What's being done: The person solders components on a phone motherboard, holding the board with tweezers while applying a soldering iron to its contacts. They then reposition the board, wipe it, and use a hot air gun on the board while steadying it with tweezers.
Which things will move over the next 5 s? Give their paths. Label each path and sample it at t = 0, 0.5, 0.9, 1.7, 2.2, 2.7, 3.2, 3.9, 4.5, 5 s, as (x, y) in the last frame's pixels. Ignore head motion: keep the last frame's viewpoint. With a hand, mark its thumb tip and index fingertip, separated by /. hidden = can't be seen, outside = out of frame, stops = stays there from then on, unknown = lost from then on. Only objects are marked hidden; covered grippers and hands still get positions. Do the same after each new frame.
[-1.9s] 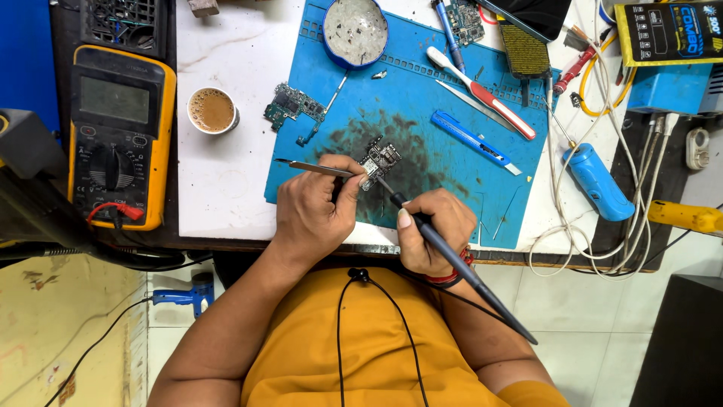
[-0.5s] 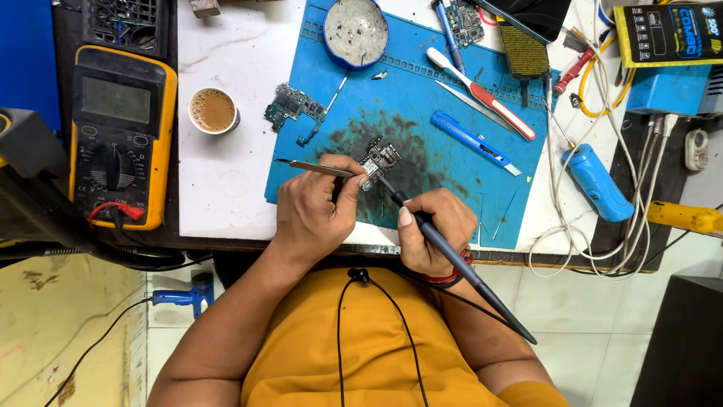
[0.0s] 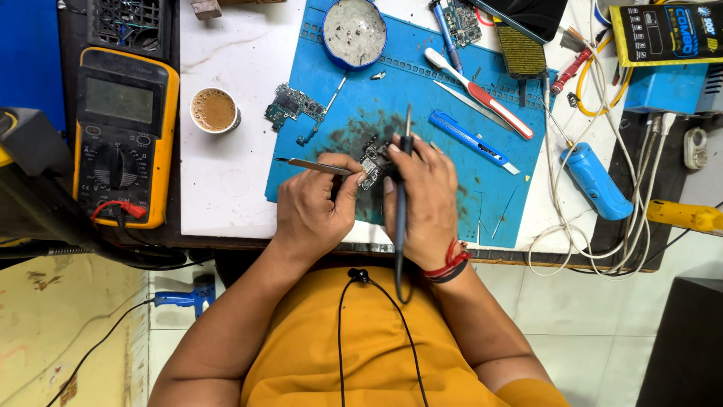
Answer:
dark-handled soldering iron: (402, 198) (415, 226) (452, 240) stops
right hand: (394, 182)/(394, 150) (405, 191)/(403, 179) (407, 195)/(414, 188) (400, 197)/(407, 198) stops

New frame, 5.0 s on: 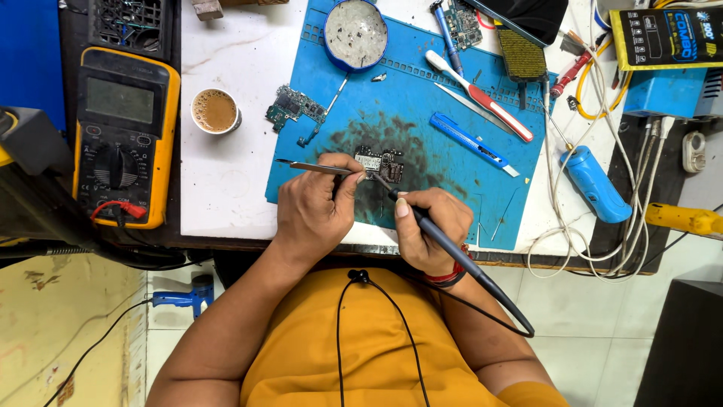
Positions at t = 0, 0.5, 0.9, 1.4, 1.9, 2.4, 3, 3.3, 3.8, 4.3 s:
dark-handled soldering iron: (448, 245) (449, 245) (453, 243) (412, 203) (415, 201) (455, 242) (448, 241) stops
right hand: (401, 200)/(409, 202) (403, 198)/(411, 201) (409, 197)/(415, 197) (399, 194)/(406, 158) (386, 185)/(416, 152) (411, 197)/(417, 194) (401, 198)/(408, 196) stops

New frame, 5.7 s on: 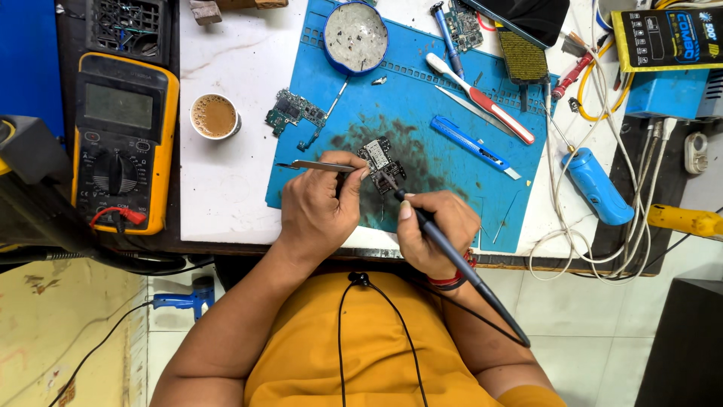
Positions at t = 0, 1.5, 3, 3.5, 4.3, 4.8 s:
flat metal tweezers: (329, 166) (329, 167) (219, 354) (230, 343) (274, 304) (306, 254)
black phone motherboard with silver shields: (382, 165) (382, 167) hidden hidden (354, 190) (385, 163)
left hand: (363, 168)/(358, 164) (364, 170)/(357, 166) (268, 348)/(257, 333) (279, 339)/(267, 323) (318, 302)/(308, 291) (351, 249)/(344, 243)

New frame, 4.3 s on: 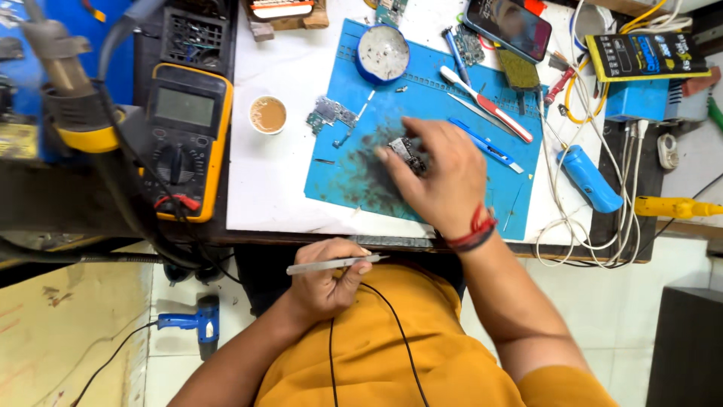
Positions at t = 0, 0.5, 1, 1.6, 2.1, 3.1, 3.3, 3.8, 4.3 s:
flat metal tweezers: (333, 263) (354, 220) (476, 159) hidden hidden hidden hidden (492, 110) (492, 110)
black phone motherboard with silver shields: (407, 156) (422, 144) (433, 138) (433, 140) (430, 137) stops
red and white toothbrush: (486, 103) (486, 103) (486, 103) (486, 103) (482, 95) (503, 96) (489, 123) (474, 173) (475, 167)
left hand: (370, 262)/(360, 253) (398, 214)/(389, 211) (449, 197)/(434, 182) (419, 161)/(422, 119) (416, 159)/(419, 116) (416, 160)/(420, 121) (416, 160)/(419, 120) (418, 158)/(420, 120) (416, 158)/(418, 126)
right hand: (374, 153)/(400, 121) (431, 154)/(430, 129) (475, 165)/(471, 148) (487, 90)/(493, 85) (479, 100)/(488, 84) (494, 88)/(496, 76) (490, 117)/(484, 99) (462, 156)/(452, 143) (458, 162)/(447, 150)

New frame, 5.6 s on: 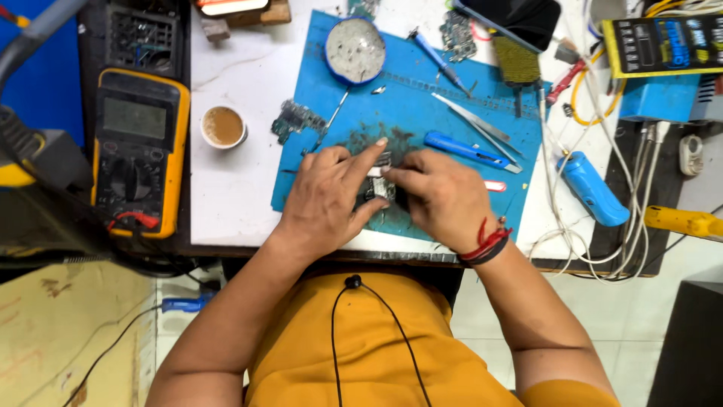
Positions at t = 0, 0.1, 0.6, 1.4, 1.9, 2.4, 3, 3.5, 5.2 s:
black phone motherboard with silver shields: (380, 181) (381, 179) (383, 179) (382, 179) (382, 179) (383, 178) (383, 180) (383, 180) (399, 96)
red and white toothbrush: (438, 179) (454, 174) (455, 178) (446, 172) (449, 184) (451, 201) (452, 188) (458, 193) hidden
left hand: (385, 206)/(382, 140) (386, 205)/(384, 140) (386, 206)/(381, 142) (386, 207)/(379, 143) (386, 207)/(379, 148) (386, 211)/(379, 156) (387, 215)/(379, 161) (388, 216)/(379, 164) (246, 163)/(155, 121)
right hand: (419, 186)/(397, 173) (422, 184)/(401, 171) (424, 189)/(404, 176) (414, 188)/(392, 177) (425, 187)/(407, 177) (422, 199)/(404, 190) stops

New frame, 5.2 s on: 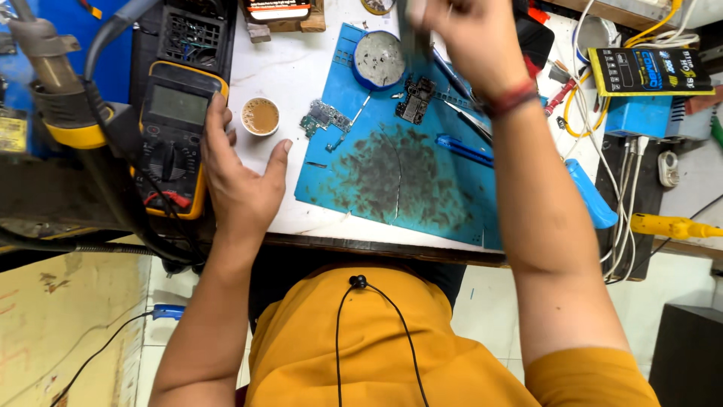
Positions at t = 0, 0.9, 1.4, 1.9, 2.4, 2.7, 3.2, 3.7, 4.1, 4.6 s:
green phone circuit board: hidden (409, 180) (409, 180) (409, 181) (410, 182) (409, 182) (413, 181) (416, 166) stops
paper cup of tea: (260, 116) (333, 173) hidden hidden hidden hidden (384, 167) (293, 70) stops
left hand: (286, 145)/(217, 98) (353, 190)/(333, 144) (453, 354)/(493, 334) (457, 368)/(491, 369) (453, 394)/(501, 373) (448, 404)/(500, 366) (398, 197)/(389, 136) (313, 89)/(286, 52) (310, 93)/(274, 48) (147, 205)/(103, 194)

